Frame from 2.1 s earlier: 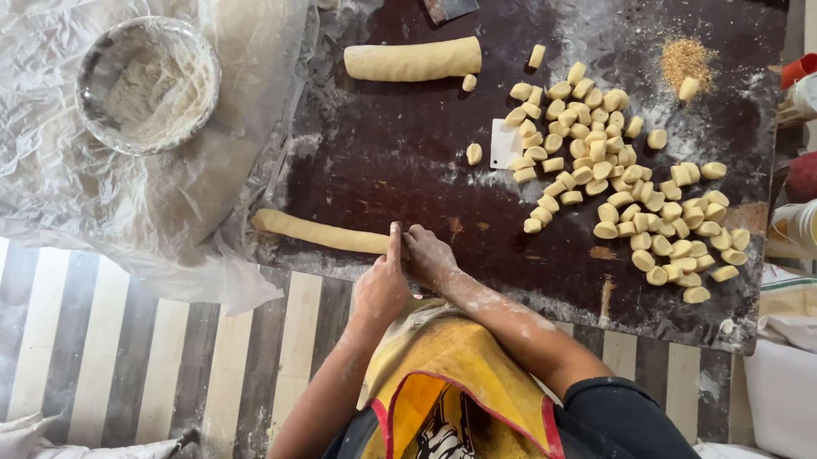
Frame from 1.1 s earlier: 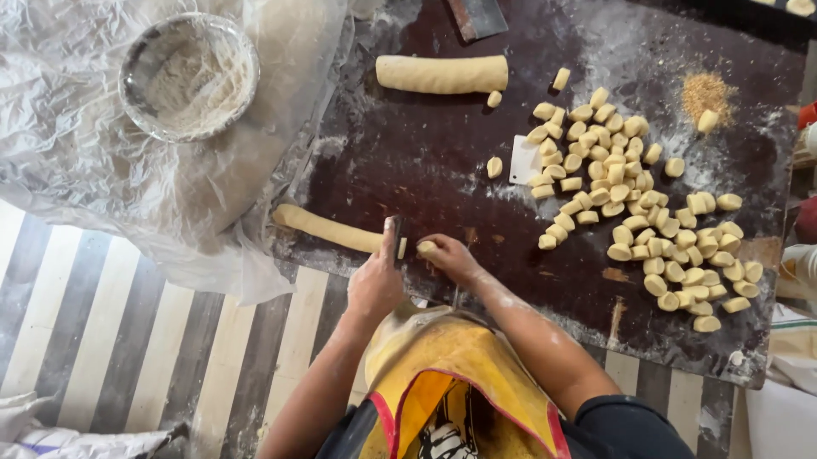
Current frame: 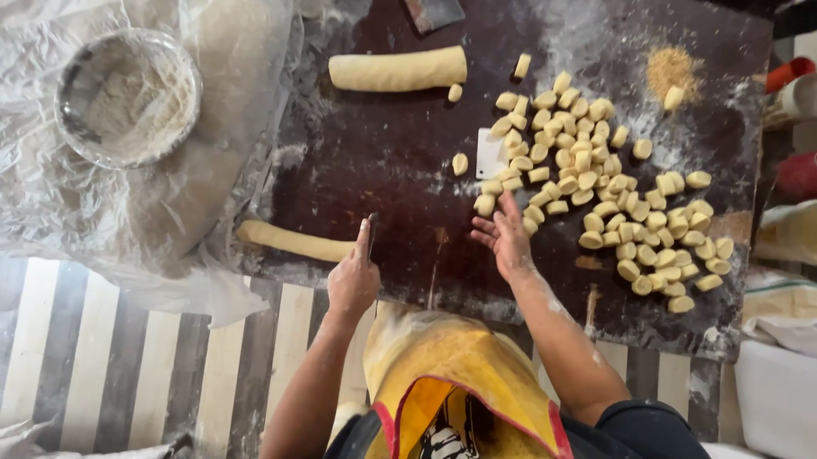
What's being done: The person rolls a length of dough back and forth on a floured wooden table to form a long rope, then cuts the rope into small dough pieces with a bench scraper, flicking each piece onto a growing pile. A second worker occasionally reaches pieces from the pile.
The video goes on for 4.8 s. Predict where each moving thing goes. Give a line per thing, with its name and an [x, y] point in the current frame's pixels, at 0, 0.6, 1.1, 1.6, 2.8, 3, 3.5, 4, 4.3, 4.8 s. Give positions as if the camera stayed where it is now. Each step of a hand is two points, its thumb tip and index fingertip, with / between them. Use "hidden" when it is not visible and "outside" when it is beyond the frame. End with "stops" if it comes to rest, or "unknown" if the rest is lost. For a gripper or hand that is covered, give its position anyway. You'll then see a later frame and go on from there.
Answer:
dark metal bench scraper: [371, 237] [352, 251] [355, 247] [320, 281] [124, 211] stops
thin dough rope: [299, 242] [299, 242] [299, 242] [299, 242] [314, 249] [321, 252] [372, 277] [390, 270] [391, 227] [387, 256]
small cut dough piece: hidden hidden hidden [448, 195] [468, 135] stops
left hand: [368, 266]/[362, 220] [343, 281]/[334, 230] [350, 269]/[339, 221] [311, 299]/[284, 257] [121, 227]/[73, 229] [281, 257]/[278, 229] [332, 278]/[341, 262] [392, 269]/[384, 236] [392, 193]/[377, 161] [376, 247]/[367, 214]
right hand: [500, 214]/[505, 192] [361, 271]/[364, 233] [368, 270]/[366, 245] [447, 197]/[450, 175] [347, 274]/[346, 238] [349, 273]/[346, 242] [398, 292]/[399, 272] [387, 294]/[394, 255] [393, 210]/[407, 174] [390, 268]/[404, 233]

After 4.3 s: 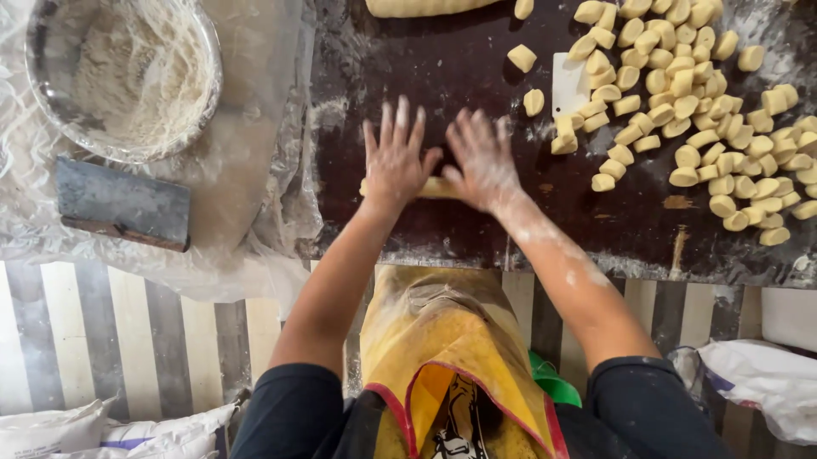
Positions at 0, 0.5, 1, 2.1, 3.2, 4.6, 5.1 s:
dark metal bench scraper: [124, 203] [124, 203] [124, 203] [124, 203] [124, 203] [489, 232] [459, 240]
thin dough rope: [434, 187] [429, 219] [429, 230] [422, 228] [441, 242] [419, 235] [419, 235]
left hand: [440, 151]/[417, 110] [423, 217]/[407, 177] [423, 250]/[422, 211] [411, 255]/[392, 214] [238, 229]/[204, 215] [492, 267]/[469, 227] [466, 272]/[438, 234]
right hand: [441, 171]/[453, 123] [437, 234]/[448, 191] [458, 264]/[463, 224] [428, 259]/[428, 218] [369, 247]/[356, 214] [493, 243]/[490, 218] [507, 229]/[497, 215]

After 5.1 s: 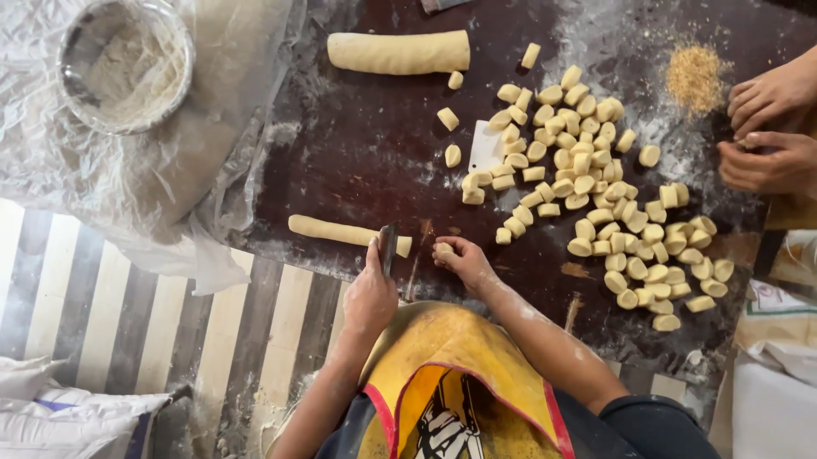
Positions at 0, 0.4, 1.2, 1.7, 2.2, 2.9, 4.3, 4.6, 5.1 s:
dark metal bench scraper: [387, 249] [389, 248] [374, 242] [381, 213] [393, 226] [370, 238] [360, 240] [351, 245] [366, 248]
pair of cut dough pieces: [443, 252] [433, 254] [425, 255] [492, 262] [560, 269] [557, 275] stops
left hand: [386, 276]/[368, 238] [386, 280]/[370, 238] [375, 275]/[356, 232] [392, 233]/[366, 199] [386, 254]/[377, 216] [366, 265]/[353, 221] [364, 274]/[350, 223] [359, 277]/[349, 225] [366, 274]/[356, 232]
right hand: [438, 252]/[435, 241] [427, 253]/[426, 246] [430, 238]/[415, 243] [395, 245]/[405, 225] [570, 263]/[574, 241] [409, 261]/[415, 224] [393, 248]/[398, 238] [372, 249]/[384, 230] [457, 175]/[452, 164]

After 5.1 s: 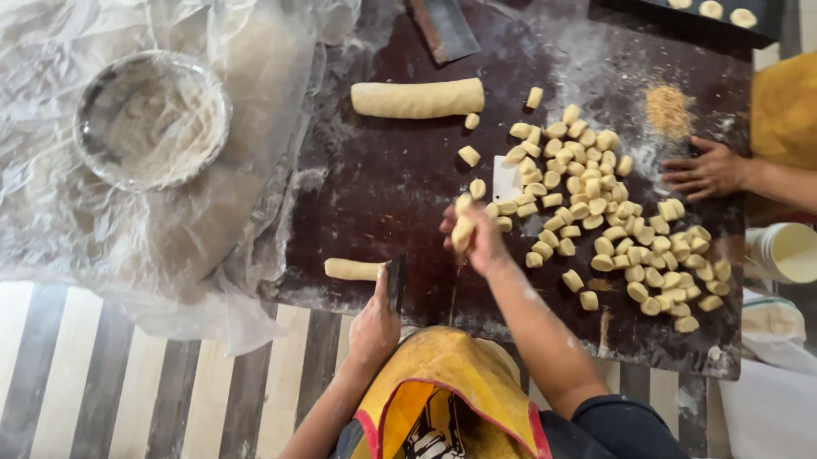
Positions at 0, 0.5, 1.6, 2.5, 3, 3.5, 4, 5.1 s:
dark metal bench scraper: [393, 282] [371, 270] [373, 259] [354, 266] [350, 281] [320, 293] [376, 286] [363, 266]
thin dough rope: [355, 270] [355, 270] [355, 270] [355, 270] [355, 270] [355, 272] [388, 283] hidden
left hand: [389, 309]/[377, 267] [369, 302]/[352, 253] [372, 283]/[358, 238] [356, 293]/[342, 248] [351, 304]/[331, 267] [328, 319]/[297, 288] [379, 322]/[362, 269] [369, 287]/[351, 245]
right hand: [469, 206]/[460, 196] [404, 264]/[406, 238] [383, 282]/[384, 259] [416, 250]/[404, 256] [467, 209]/[466, 197] [360, 282]/[354, 263] [390, 298]/[388, 268] [379, 292]/[374, 267]

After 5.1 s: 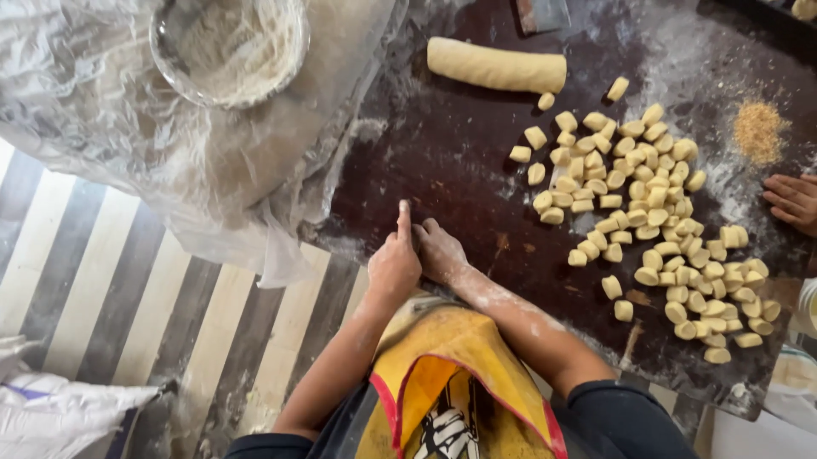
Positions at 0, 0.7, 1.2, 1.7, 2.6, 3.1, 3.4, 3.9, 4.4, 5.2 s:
dark metal bench scraper: [408, 226] [416, 251] [493, 279] [323, 244] [227, 134] stops
thick dough log: [497, 68] [497, 68] [497, 68] [497, 68] [497, 68] [484, 77] [496, 50] [510, 84] [441, 215] [441, 219]
small tapered dough scrap: hidden hidden [367, 219] [367, 219] [597, 140] hidden hidden hidden hidden hidden
left hand: [409, 248]/[399, 203] [412, 262]/[395, 217] [492, 288]/[486, 245] [319, 252]/[278, 229] [371, 126]/[370, 92] [452, 77]/[424, 53] [471, 82]/[472, 20] [481, 98]/[470, 79] [430, 223]/[437, 210] [411, 270]/[417, 235]
right hand: [414, 256]/[413, 230] [531, 270]/[510, 258] [659, 314]/[655, 294] [433, 267]/[429, 241] [601, 105]/[600, 101] [537, 83]/[565, 75] [528, 63]/[562, 34] [537, 108]/[543, 88] [459, 261]/[470, 233] [438, 273]/[438, 251]

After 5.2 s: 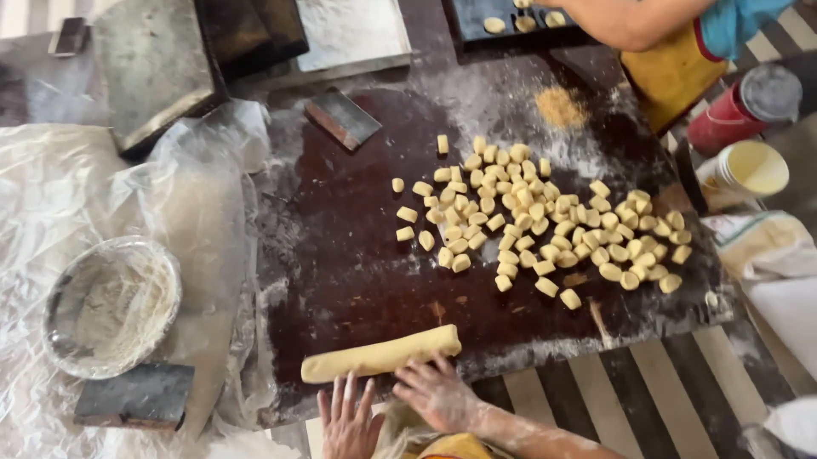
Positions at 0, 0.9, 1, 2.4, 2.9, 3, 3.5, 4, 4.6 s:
thick dough log: [382, 356] [396, 358] [393, 362] [398, 358] [401, 327] [398, 340] [374, 364] [389, 355] [390, 371]
left hand: [386, 418]/[371, 382] [396, 394]/[385, 364] [405, 392]/[400, 362] [393, 388]/[388, 350] [414, 295]/[388, 265] [414, 330]/[401, 296] [418, 375]/[398, 337] [423, 380]/[415, 340] [379, 390]/[369, 354]
right hand: [410, 406]/[397, 386] [419, 400]/[410, 370] [418, 389]/[413, 357] [453, 414]/[459, 372] [451, 313]/[472, 276] [450, 350]/[463, 310] [429, 368]/[439, 328] [464, 385]/[468, 349] [441, 406]/[437, 380]

